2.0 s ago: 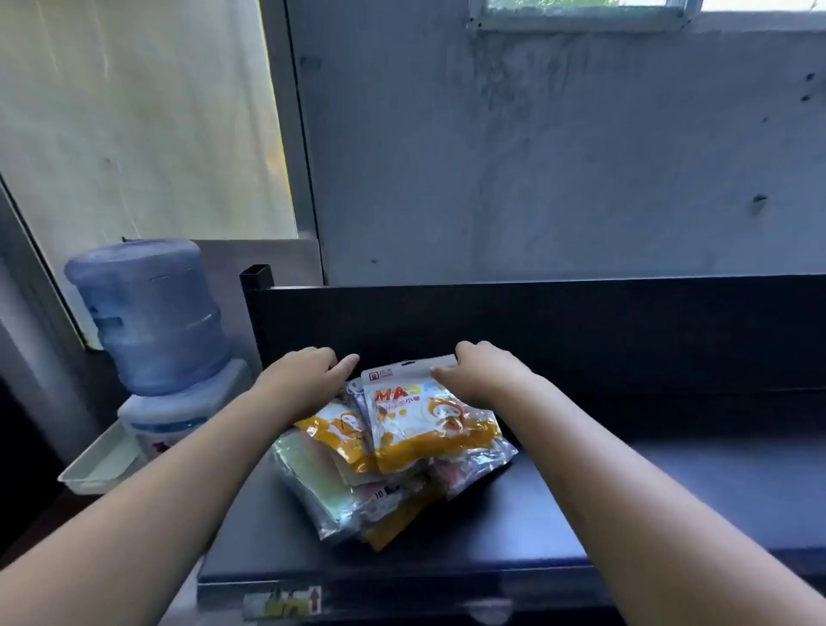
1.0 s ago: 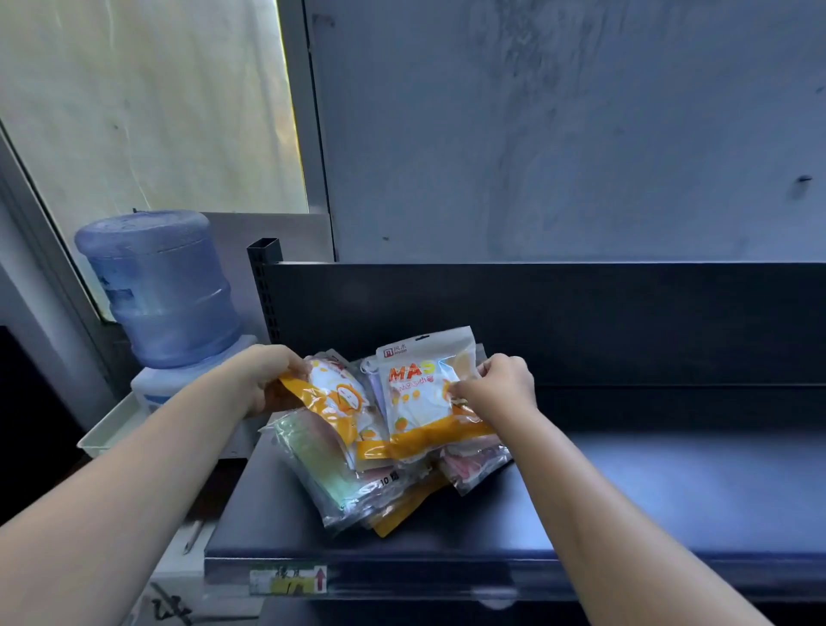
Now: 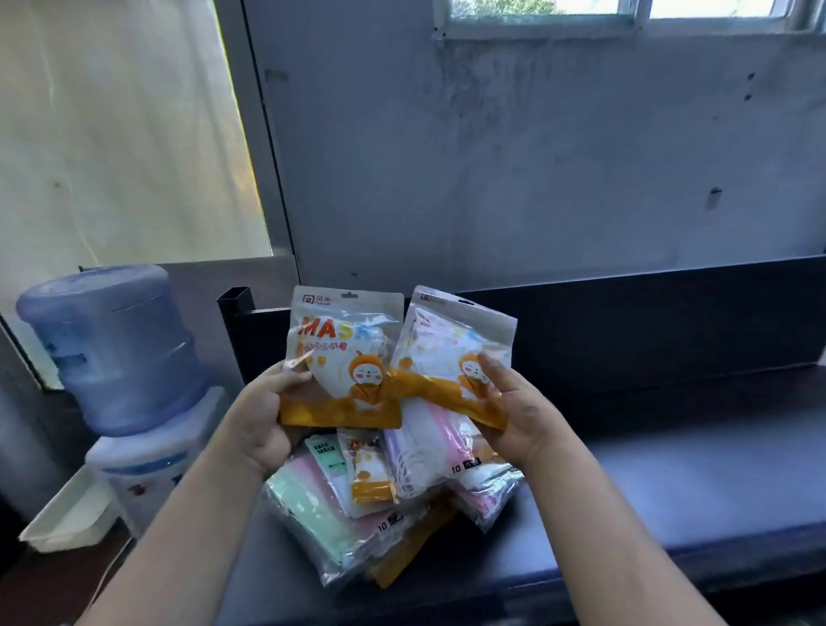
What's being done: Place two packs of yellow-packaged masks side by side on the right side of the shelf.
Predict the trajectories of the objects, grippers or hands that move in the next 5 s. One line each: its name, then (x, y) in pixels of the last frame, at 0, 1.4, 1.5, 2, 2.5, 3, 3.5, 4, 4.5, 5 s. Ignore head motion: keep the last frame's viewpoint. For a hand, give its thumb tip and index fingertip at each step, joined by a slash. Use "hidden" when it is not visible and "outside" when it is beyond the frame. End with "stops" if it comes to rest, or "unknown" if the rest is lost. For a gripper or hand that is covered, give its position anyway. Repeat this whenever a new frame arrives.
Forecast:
yellow cartoon mask pack: (454, 356) (748, 369) (765, 360) (822, 364) outside outside (818, 352) (797, 400) (785, 401) (786, 399)
yellow cartoon mask pack: (342, 358) (678, 368) (694, 361) (749, 366) (817, 368) outside outside hidden hidden hidden
left hand: (310, 379)/(321, 362) (643, 399)/(640, 375) (654, 382)/(655, 366) (718, 387)/(711, 369) (795, 390)/(782, 373) outside outside/(825, 388) outside outside outside/(807, 367)
right hand: (473, 361)/(463, 363) outside/(809, 377) outside outside outside outside outside outside outside outside

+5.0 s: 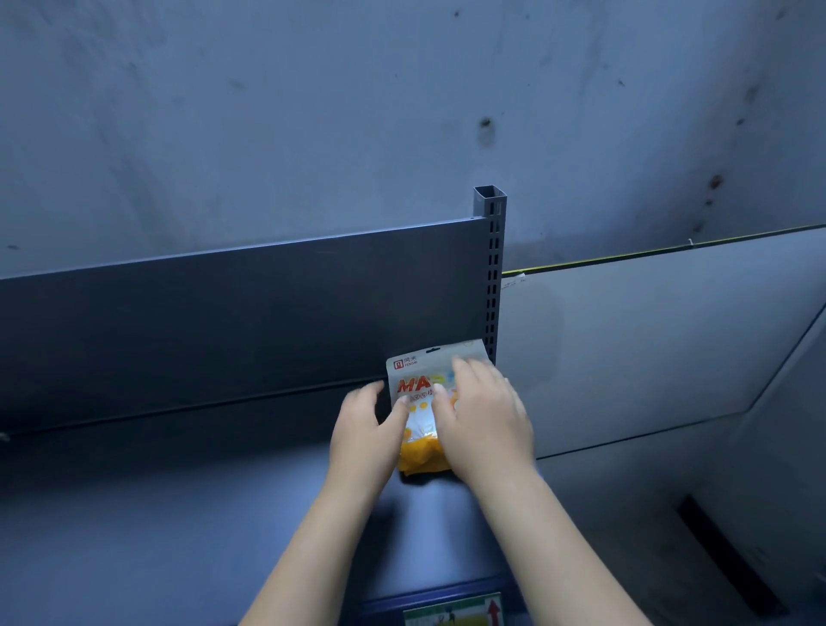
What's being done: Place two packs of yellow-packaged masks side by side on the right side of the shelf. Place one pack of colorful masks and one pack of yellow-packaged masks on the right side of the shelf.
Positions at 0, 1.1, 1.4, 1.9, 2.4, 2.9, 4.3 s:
yellow cartoon mask pack: (436, 405) (471, 390) stops
yellow cartoon mask pack: outside outside outside outside outside outside (35, 441)
left hand: (404, 397)/(388, 380) (137, 434)/(152, 392) (75, 435)/(94, 400) outside outside outside outside
right hand: (441, 388)/(458, 374) (169, 420)/(224, 381) (116, 420)/(175, 384) outside/(16, 416) outside outside outside

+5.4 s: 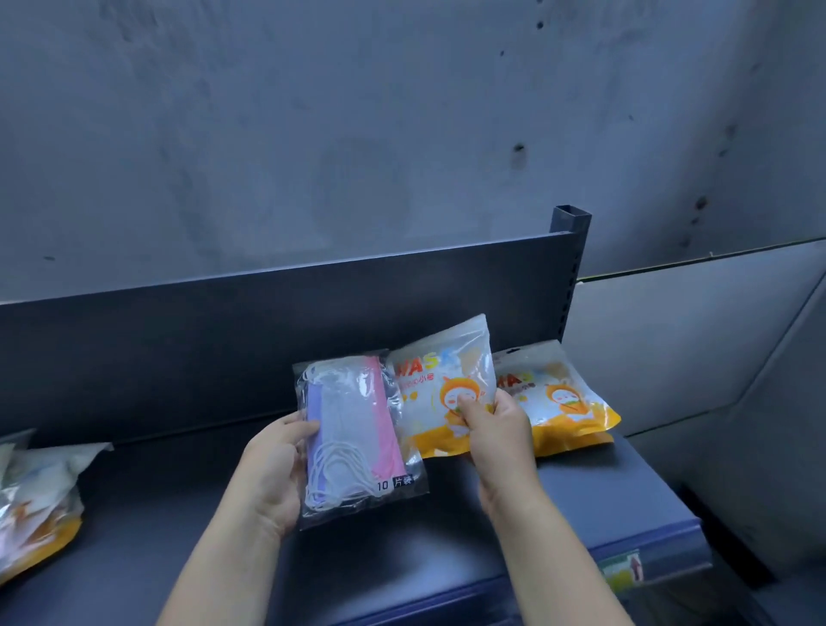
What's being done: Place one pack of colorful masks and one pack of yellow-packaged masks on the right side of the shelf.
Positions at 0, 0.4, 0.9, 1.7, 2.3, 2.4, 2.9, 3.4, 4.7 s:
white, pink and purple striped mask pack: (354, 434) (452, 422) (450, 436) (459, 438) (448, 443) (445, 444) (431, 434) stops
yellow cartoon mask pack: (443, 390) (534, 387) (527, 394) (524, 397) (521, 398) (521, 397) (536, 387) stops
left hand: (316, 431)/(334, 418) (428, 422)/(439, 416) (435, 440)/(439, 441) (445, 437)/(459, 437) (431, 445)/(441, 444) (427, 445)/(439, 446) (422, 439)/(397, 406) (423, 445)/(406, 429) (412, 448)/(406, 439)
right hand: (460, 399)/(457, 391) (567, 386)/(572, 378) (588, 377)/(593, 358) (578, 384)/(582, 367) (552, 387)/(553, 380) (551, 385)/(551, 376) (463, 466)/(465, 452) (448, 456)/(460, 451) (419, 478)/(437, 477)

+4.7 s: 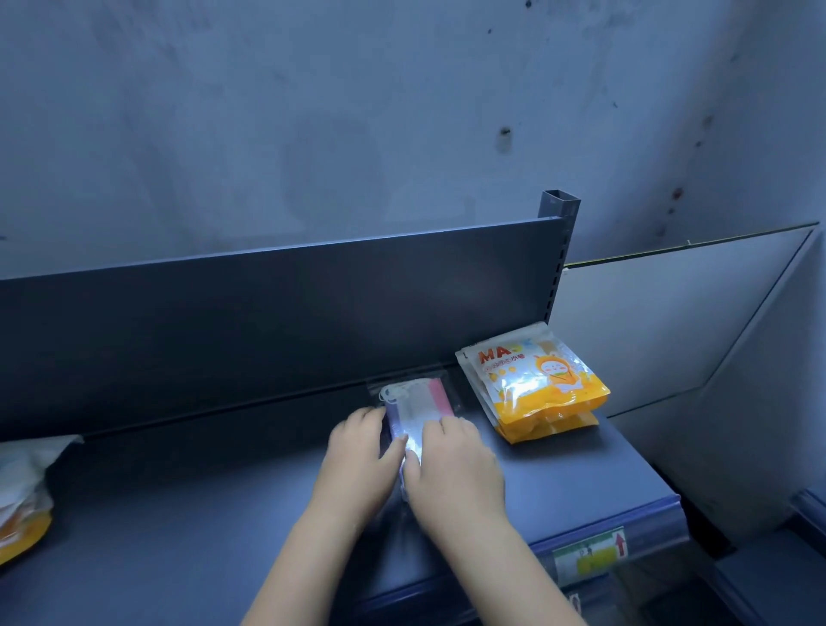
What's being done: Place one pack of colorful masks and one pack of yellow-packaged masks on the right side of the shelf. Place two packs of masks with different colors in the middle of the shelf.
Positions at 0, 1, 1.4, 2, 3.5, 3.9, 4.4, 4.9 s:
white, pink and purple striped mask pack: (418, 426) (435, 433) (435, 433) (435, 433) (435, 433) (435, 433) (435, 433) hidden
pink-purple gradient mask pack: hidden outside outside outside outside outside (172, 446) (301, 470)
pale mask pack with green label: hidden outside outside outside outside (33, 458) (269, 428) (429, 425)
left hand: (400, 434)/(393, 425) (159, 472)/(145, 439) outside outside outside outside (108, 473)/(121, 436) (262, 493)/(271, 464)
right hand: (407, 464)/(426, 462) (210, 462)/(249, 415) outside/(67, 468) outside outside (24, 504)/(73, 469) (289, 457)/(310, 429) (460, 436)/(478, 411)

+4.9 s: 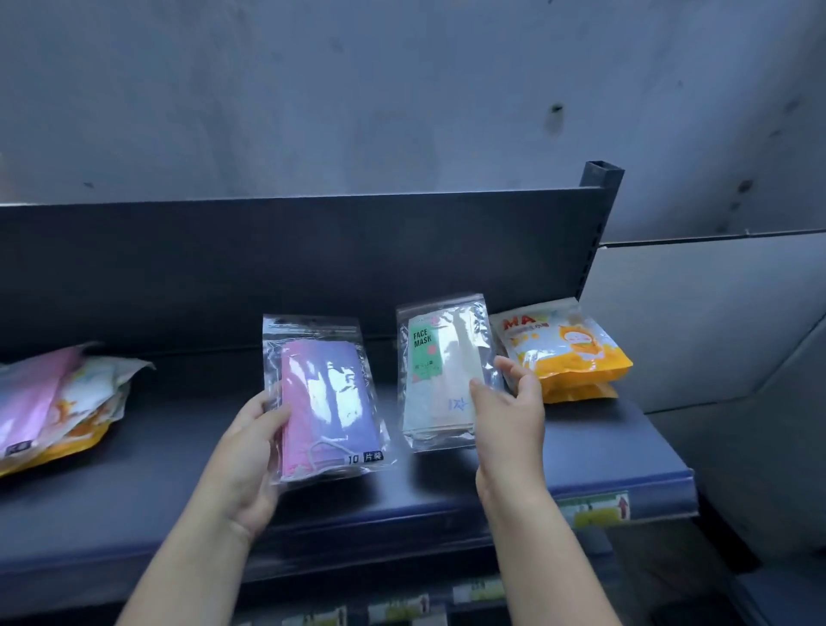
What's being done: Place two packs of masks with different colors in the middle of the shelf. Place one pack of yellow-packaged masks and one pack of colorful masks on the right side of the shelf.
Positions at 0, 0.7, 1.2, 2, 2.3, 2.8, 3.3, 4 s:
pink-purple gradient mask pack: (325, 403) (429, 383) (419, 374) (455, 372) stops
pale mask pack with green label: (447, 372) (501, 349) (492, 353) (347, 390) (339, 392) (334, 405) stops
pink-blue gradient mask pack: (28, 403) (28, 403) (28, 403) (28, 403) (28, 403) (28, 403) (28, 403) (12, 409)
left hand: (290, 409)/(300, 388) (425, 374)/(412, 362) (423, 375)/(399, 369) (318, 404)/(308, 395) (307, 403)/(294, 389) (276, 402)/(265, 390) outside outside
right hand: (474, 381)/(494, 358) (539, 366)/(558, 351) (534, 365)/(553, 348) (379, 420)/(375, 388) (354, 428)/(361, 394) (314, 400)/(329, 361) outside/(5, 354) outside/(10, 350)

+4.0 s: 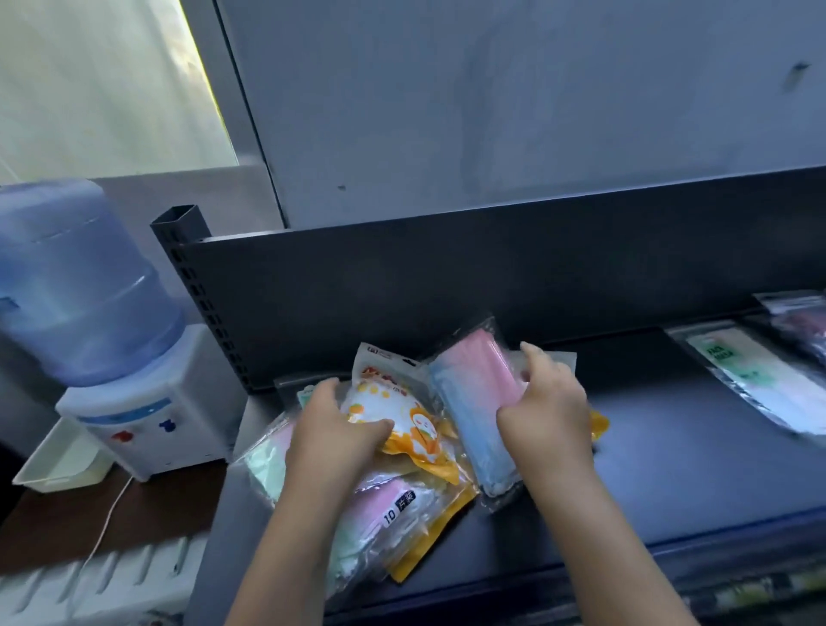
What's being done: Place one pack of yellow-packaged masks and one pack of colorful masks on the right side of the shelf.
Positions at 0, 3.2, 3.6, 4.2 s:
yellow cartoon mask pack: (398, 413) hidden outside outside
pink-blue gradient mask pack: (480, 407) outside stops
right hand: (525, 416)/(524, 349) outside outside outside

